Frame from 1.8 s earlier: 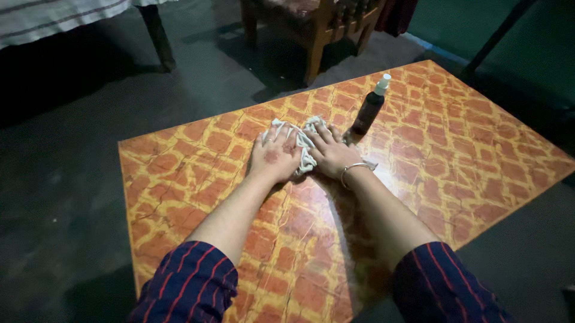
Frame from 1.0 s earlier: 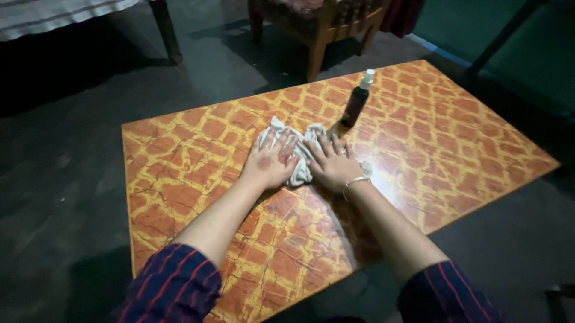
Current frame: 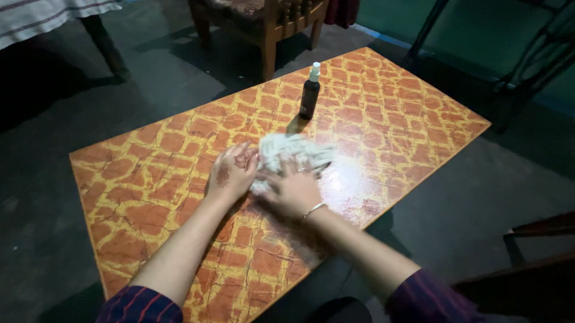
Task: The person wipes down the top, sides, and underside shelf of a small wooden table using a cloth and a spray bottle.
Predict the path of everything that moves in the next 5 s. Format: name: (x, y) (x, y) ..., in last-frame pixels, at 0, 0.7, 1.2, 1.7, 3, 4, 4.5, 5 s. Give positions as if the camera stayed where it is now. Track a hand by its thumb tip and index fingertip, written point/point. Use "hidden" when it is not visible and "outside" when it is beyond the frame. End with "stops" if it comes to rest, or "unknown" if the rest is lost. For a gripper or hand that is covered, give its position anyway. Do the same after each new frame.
white cleaning cloth: (292, 159) (380, 136) (379, 129) (380, 132) (389, 132) stops
dark spray bottle with white nozzle: (310, 94) (310, 94) (340, 75) (357, 88) (374, 98) (373, 91) (379, 90) (381, 89)
left hand: (256, 156)/(250, 143) (305, 109)/(284, 78) (331, 86)/(319, 53) (365, 114)/(383, 114) (374, 125)/(382, 114) (374, 110)/(390, 103) (382, 105)/(390, 96) (385, 104)/(391, 99)
right hand: (261, 191)/(263, 172) (370, 146)/(370, 136) (366, 141)/(366, 131) (369, 142)/(365, 130) (364, 138)/(370, 129) stops

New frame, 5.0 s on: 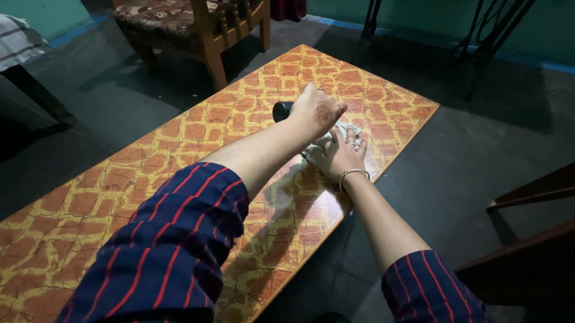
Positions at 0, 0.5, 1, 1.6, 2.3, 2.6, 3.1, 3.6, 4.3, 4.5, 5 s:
white cleaning cloth: (334, 141) (330, 139) (331, 139) (329, 139) (329, 139) (329, 137) (328, 137) (328, 138) (323, 136) stops
dark spray bottle with white nozzle: (296, 110) (294, 102) (295, 101) (289, 103) (291, 108) (289, 106) (291, 101) (292, 103) (267, 115) (237, 114) (212, 133)
left hand: (327, 114)/(334, 107) (330, 109)/(337, 101) (331, 108)/(343, 101) (325, 111)/(339, 105) (326, 111)/(342, 97) (327, 114)/(337, 101) (331, 105)/(340, 100) (334, 108)/(343, 102) (299, 112)/(311, 85) (248, 108)/(239, 80) (232, 126)/(208, 100)

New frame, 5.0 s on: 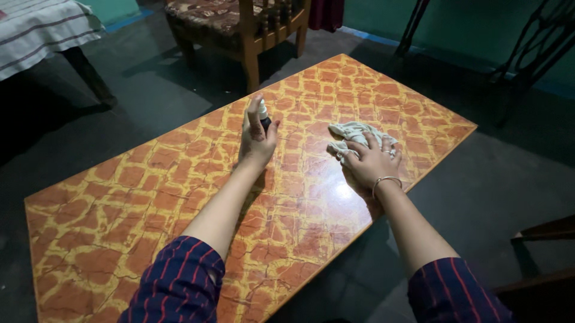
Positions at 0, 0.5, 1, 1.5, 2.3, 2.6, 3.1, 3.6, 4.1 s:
white cleaning cloth: (360, 141) (359, 140) (296, 187) (386, 144) (270, 201) (310, 158) (307, 144) (304, 130) (420, 125)
dark spray bottle with white nozzle: (264, 127) (266, 133) (266, 133) (269, 133) (232, 132) (194, 142) stops
left hand: (278, 122)/(260, 96) (254, 156)/(234, 140) (275, 149)/(254, 130) (276, 153)/(263, 146) (244, 144)/(219, 132) (210, 160)/(187, 150) (243, 161)/(240, 152) (279, 141)/(267, 123) (281, 124)/(272, 121)
right hand: (346, 155)/(348, 145) (342, 160)/(348, 146) (293, 214)/(283, 204) (379, 157)/(374, 143) (264, 232)/(254, 205) (303, 176)/(293, 164) (295, 160)/(290, 150) (300, 146)/(294, 133) (405, 132)/(407, 119)

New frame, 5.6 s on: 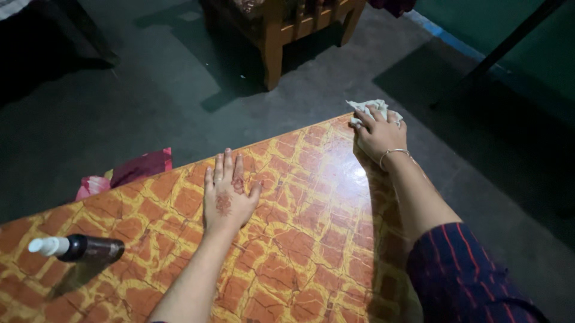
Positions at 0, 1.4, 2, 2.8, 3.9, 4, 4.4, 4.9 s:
white cleaning cloth: (374, 115) (289, 144) (360, 135) (267, 158) (341, 168) (344, 168) (335, 173) (186, 255)
left hand: (259, 182)/(236, 152) (259, 187)/(228, 156) (259, 184)/(225, 155) (259, 183)/(226, 155) (228, 194)/(214, 176) (207, 210)/(187, 190) (143, 244)/(99, 231) (135, 239)/(113, 222)
right hand: (360, 127)/(357, 112) (270, 144)/(276, 143) (342, 113)/(350, 112) (248, 141)/(261, 138) (337, 172)/(335, 151) (339, 172)/(337, 150) (323, 184)/(316, 161) (176, 271)/(170, 246)

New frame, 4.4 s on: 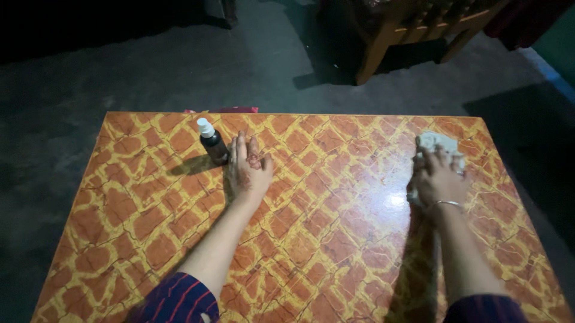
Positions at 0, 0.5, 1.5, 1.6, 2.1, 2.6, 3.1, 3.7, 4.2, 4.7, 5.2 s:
white cleaning cloth: (436, 163) (289, 177) (361, 149) (339, 150) (279, 153) (351, 155) (289, 152) (347, 157) (406, 161) (326, 197) (463, 252)
left hand: (267, 153)/(241, 129) (256, 149)/(244, 130) (265, 159)/(252, 136) (266, 161)/(252, 139) (271, 163)/(246, 134) (272, 163)/(247, 135) (271, 161)/(251, 136) (270, 162)/(248, 136) (269, 160)/(249, 136) (286, 162)/(270, 137) (352, 190)/(349, 173)
right hand: (420, 169)/(420, 148) (279, 185)/(279, 165) (356, 126)/(356, 124) (327, 127)/(328, 125) (254, 135)/(265, 133) (327, 131)/(337, 136) (265, 134)/(276, 129) (322, 134)/(337, 145) (388, 148)/(405, 132) (314, 222)/(306, 195) (454, 260)/(461, 237)

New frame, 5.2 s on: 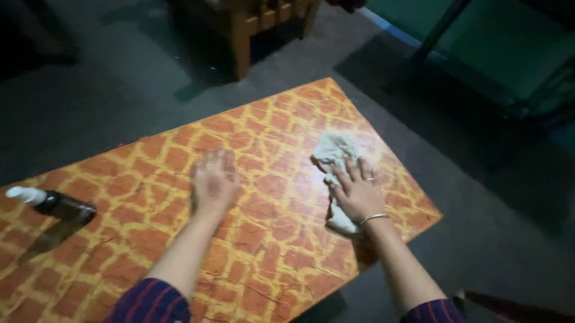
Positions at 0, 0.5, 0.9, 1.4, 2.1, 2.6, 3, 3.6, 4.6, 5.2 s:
white cleaning cloth: (339, 178) (393, 212) (384, 202) (324, 131) (374, 200) (371, 186) (329, 147) (358, 186) (332, 157) (373, 200)
left hand: (233, 165)/(226, 152) (333, 160)/(329, 142) (330, 146)/(315, 123) (324, 151)/(315, 121) (321, 145)/(306, 121) (325, 143)/(311, 117) (321, 146)/(310, 120) (316, 146)/(303, 124) (314, 142)/(298, 119) (313, 139)/(301, 117)
right hand: (333, 187)/(335, 166) (384, 198)/(401, 180) (365, 180)/(370, 180) (308, 112)/(311, 112) (362, 183)/(361, 180) (353, 161)/(356, 161) (312, 125)/(318, 127) (345, 171)/(345, 163) (316, 133)/(327, 131) (363, 183)/(372, 167)

